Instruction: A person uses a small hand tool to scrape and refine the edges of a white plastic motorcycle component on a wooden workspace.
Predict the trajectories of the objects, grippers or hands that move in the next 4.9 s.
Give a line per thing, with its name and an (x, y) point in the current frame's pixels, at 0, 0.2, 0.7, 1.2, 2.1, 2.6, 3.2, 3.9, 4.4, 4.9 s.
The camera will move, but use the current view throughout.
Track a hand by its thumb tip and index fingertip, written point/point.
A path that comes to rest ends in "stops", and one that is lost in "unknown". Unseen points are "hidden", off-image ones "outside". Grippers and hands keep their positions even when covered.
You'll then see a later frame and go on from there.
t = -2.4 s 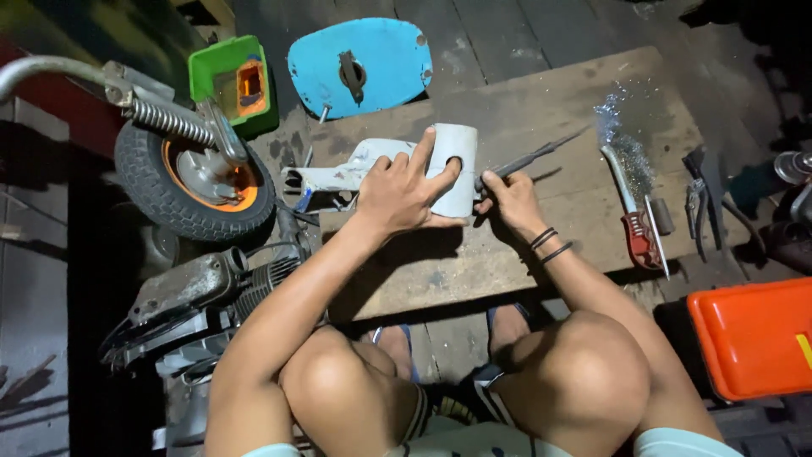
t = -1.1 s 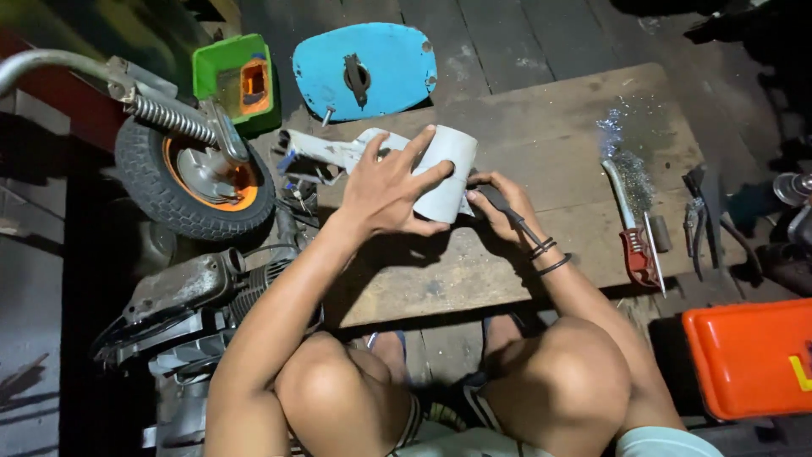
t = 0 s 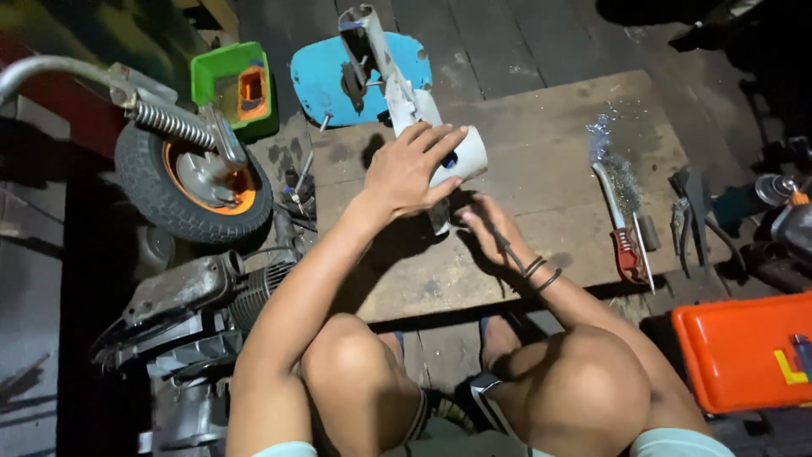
flat metal hand file: (497, 239) (514, 227) (528, 198) (565, 180) (558, 186) (484, 215) (460, 218) (457, 218) (452, 227) (451, 230)
left hand: (459, 178)/(465, 128) (458, 187)/(468, 141) (457, 186)/(461, 145) (458, 184)/(460, 146) (439, 155)/(397, 84) (447, 179)/(427, 106) (430, 177)/(423, 127) (419, 175)/(414, 137) stops
right hand: (463, 215)/(468, 197) (485, 200)/(489, 184) (516, 187)/(532, 152) (574, 160)/(597, 132) (539, 168)/(560, 131) (483, 237)/(486, 227) (448, 225)/(457, 225) (444, 226)/(446, 223) (439, 231)/(442, 220) (441, 238)/(439, 217)

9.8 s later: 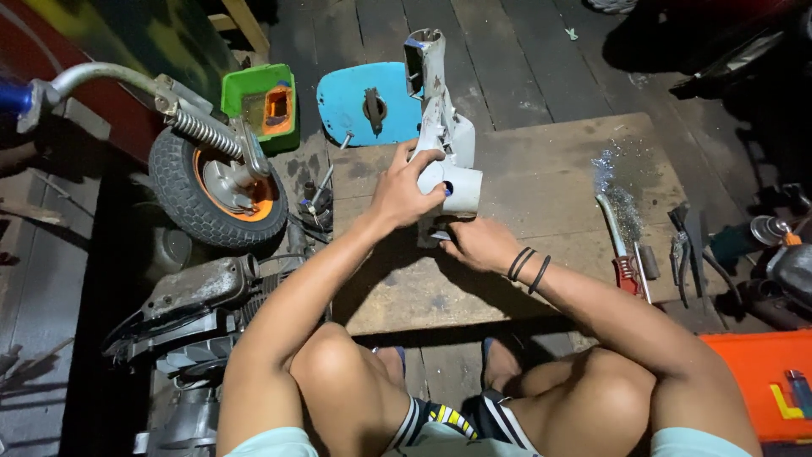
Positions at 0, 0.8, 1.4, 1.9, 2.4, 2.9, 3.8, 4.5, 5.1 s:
white scooter handlebar housing: (447, 161) (431, 158) (420, 161) (430, 153) (439, 153) (444, 151) (446, 150) (445, 146) (439, 145)
flat metal hand file: (459, 239) (470, 233) (495, 227) (494, 214) (502, 211) stops
left hand: (443, 189)/(442, 156) (429, 164)/(427, 151) (417, 153)/(412, 149) (450, 158)/(426, 141) (465, 159)/(441, 140) (468, 163)/(450, 141) (464, 158)/(452, 139) (460, 155)/(448, 133) (453, 149)/(439, 130)
right hand: (446, 242)/(459, 239) (465, 239)/(465, 215) (470, 232)/(456, 217) (470, 222)/(458, 212) (480, 219)/(461, 209) (482, 222)/(486, 223) (482, 214)/(469, 209) (478, 211)/(473, 207) (477, 219)/(459, 201)

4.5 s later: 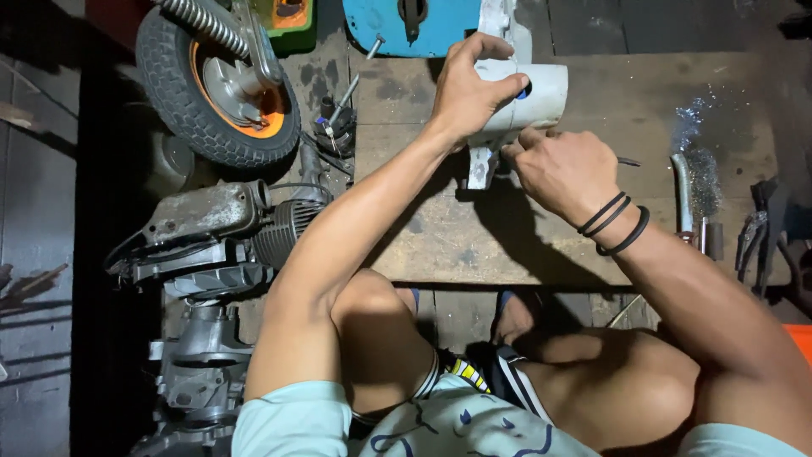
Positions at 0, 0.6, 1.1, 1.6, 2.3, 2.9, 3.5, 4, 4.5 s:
white scooter handlebar housing: (501, 71) (494, 68) (484, 64) (473, 70) (470, 63) (473, 66) (469, 66) (472, 59) (471, 67)
flat metal hand file: (561, 154) (555, 158) (533, 157) (552, 152) (533, 161) (550, 141) (533, 132) (530, 153) (546, 147)
left hand: (519, 84)/(508, 54) (510, 76)/(497, 48) (499, 65)/(477, 45) (485, 69)/(468, 57) (484, 65)/(461, 46) (487, 67)/(463, 47) (483, 67)/(459, 50) (486, 66)/(463, 47) (495, 71)/(470, 55)
right hand: (530, 156)/(523, 151) (525, 165)/(506, 142) (516, 165)/(497, 138) (515, 159)/(504, 145) (500, 160)/(497, 143) (513, 146)/(512, 145) (520, 143)/(521, 112) (531, 127)/(533, 162) (554, 119)/(530, 158)

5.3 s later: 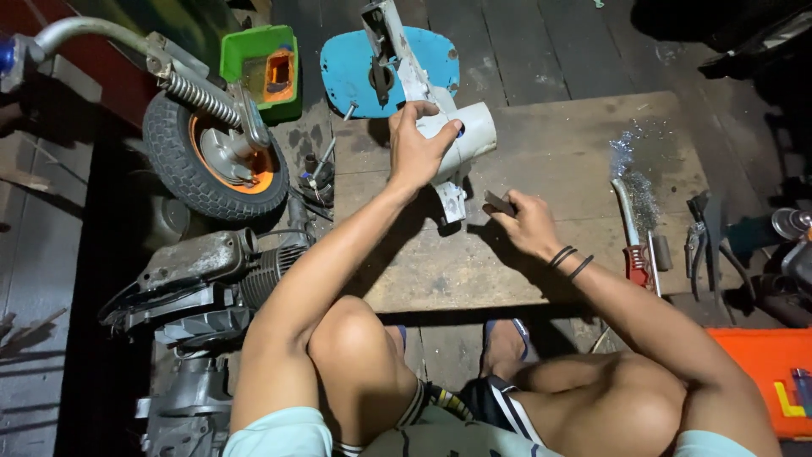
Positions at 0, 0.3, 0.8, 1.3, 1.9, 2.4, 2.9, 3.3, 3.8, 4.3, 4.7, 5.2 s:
white scooter handlebar housing: (436, 126) (437, 124) (437, 122) (437, 123) (451, 128) (473, 135) stops
flat metal hand file: (505, 207) (506, 192) (509, 204) (548, 196) (557, 193) (551, 160) (554, 170) (552, 170) (556, 163) (554, 161) (550, 165) (549, 166)
left hand: (460, 126)/(435, 111) (462, 125)/(436, 110) (463, 121)/(437, 105) (462, 127)/(432, 103) (484, 135)/(455, 110) (499, 187)/(483, 126) (497, 211)/(515, 124) (498, 207)/(510, 122) (516, 204)/(514, 122) (519, 189)/(507, 123) (511, 192)/(504, 124) (510, 193)/(503, 125)
right hand: (493, 217)/(507, 214) (502, 194)/(504, 203) (528, 200)/(500, 183) (517, 183)/(501, 189) (534, 154)/(539, 145) (511, 133)/(542, 103) (515, 138)/(540, 108) (512, 140)/(536, 110) (517, 134)/(535, 103) (521, 133)/(535, 104) (516, 139)/(531, 108) (515, 142)/(530, 112)

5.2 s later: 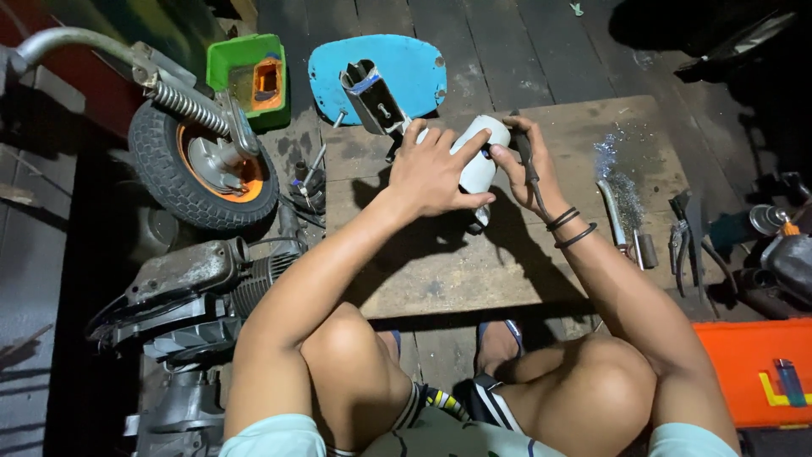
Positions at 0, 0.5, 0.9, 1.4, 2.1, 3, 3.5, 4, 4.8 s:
left hand: (492, 197)/(483, 131) (480, 215)/(486, 131) (481, 213)/(484, 131) (498, 215)/(498, 135) (499, 207)/(487, 132) stops

